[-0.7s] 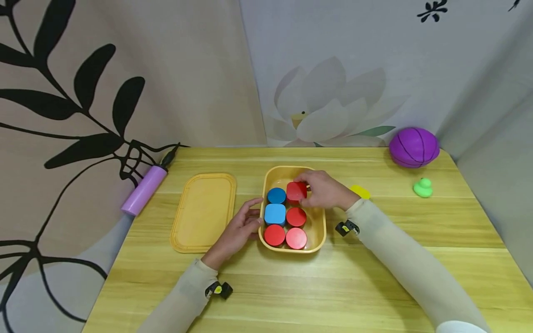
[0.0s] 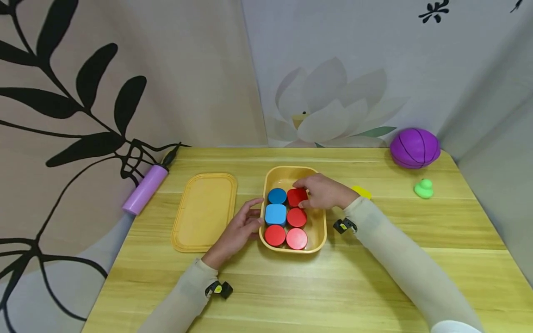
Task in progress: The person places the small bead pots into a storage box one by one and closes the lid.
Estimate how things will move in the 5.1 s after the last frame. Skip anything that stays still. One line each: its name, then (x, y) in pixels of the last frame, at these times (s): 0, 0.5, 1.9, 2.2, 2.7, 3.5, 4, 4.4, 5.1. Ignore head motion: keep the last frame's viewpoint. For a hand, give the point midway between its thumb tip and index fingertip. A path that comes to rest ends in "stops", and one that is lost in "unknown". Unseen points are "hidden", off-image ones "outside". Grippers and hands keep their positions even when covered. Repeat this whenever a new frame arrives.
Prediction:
yellow square bead pot: (361, 192) hidden (358, 196) (358, 196) (357, 186) (308, 165) (287, 172) (284, 177) (280, 181)
right hand: (291, 196) (297, 185) (350, 194) (350, 194) (348, 183) (301, 165) (280, 172) (279, 178) (277, 183)

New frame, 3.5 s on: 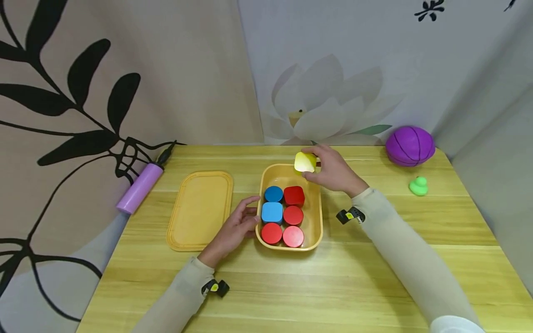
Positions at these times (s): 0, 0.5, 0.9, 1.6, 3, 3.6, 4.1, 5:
yellow square bead pot: (305, 164) (283, 170) (281, 176) (276, 180) (280, 181) stops
left hand: (255, 206) (254, 206) (255, 206) (255, 207) (252, 206) (211, 210) (170, 217) (164, 221)
right hand: (297, 163) (276, 171) (275, 176) (274, 182) (285, 175) (251, 197) (219, 213) (221, 220)

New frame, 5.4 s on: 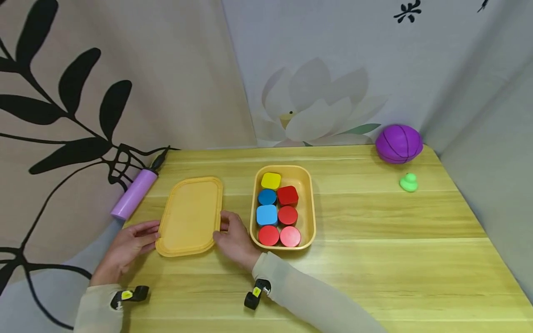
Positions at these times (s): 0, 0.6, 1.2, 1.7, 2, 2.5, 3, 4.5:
yellow storage box lid: (191, 216) (188, 208) (229, 193) (257, 185) (269, 165) (273, 158) (275, 168) (280, 204)
left hand: (160, 228) (150, 222) (190, 204) (217, 197) (229, 181) (229, 168) (230, 166) (249, 201)
right hand: (212, 222) (212, 217) (257, 189) (285, 168) (297, 158) (305, 157) (309, 164) (304, 196)

